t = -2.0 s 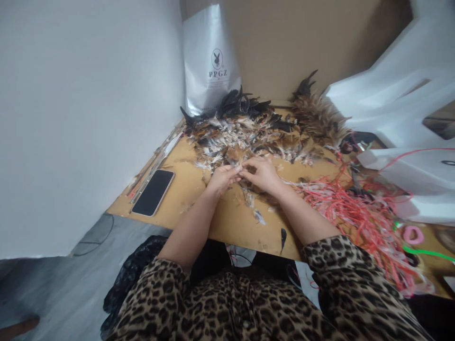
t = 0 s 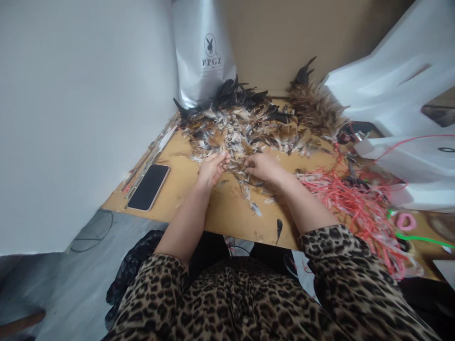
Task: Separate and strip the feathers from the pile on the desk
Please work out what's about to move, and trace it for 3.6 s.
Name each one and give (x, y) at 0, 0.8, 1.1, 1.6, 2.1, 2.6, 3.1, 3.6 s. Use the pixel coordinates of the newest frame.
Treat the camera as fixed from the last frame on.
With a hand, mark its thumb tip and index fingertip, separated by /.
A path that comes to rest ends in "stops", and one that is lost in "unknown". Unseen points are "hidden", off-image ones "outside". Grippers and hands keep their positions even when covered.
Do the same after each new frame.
small bunch of brown feathers: (216, 143) (232, 152) (233, 151) (226, 149) (222, 145) (219, 144) (232, 149) (238, 151)
single dark brown feather: (248, 157) (244, 154) (241, 153) (244, 146) hidden hidden hidden hidden
left hand: (226, 153)/(227, 153) (239, 163)/(242, 163) (238, 162)/(240, 162) (234, 158)/(234, 160) (229, 154)/(229, 156) (226, 152)/(227, 154) (235, 157)/(235, 161) (238, 161)/(238, 165)
right hand: (248, 170)/(247, 169) (247, 150)/(251, 152) (244, 150)/(247, 154) (250, 146)/(253, 148) (247, 164)/(245, 161) (238, 159)/(239, 161) (246, 168)/(245, 169) (242, 164)/(243, 164)

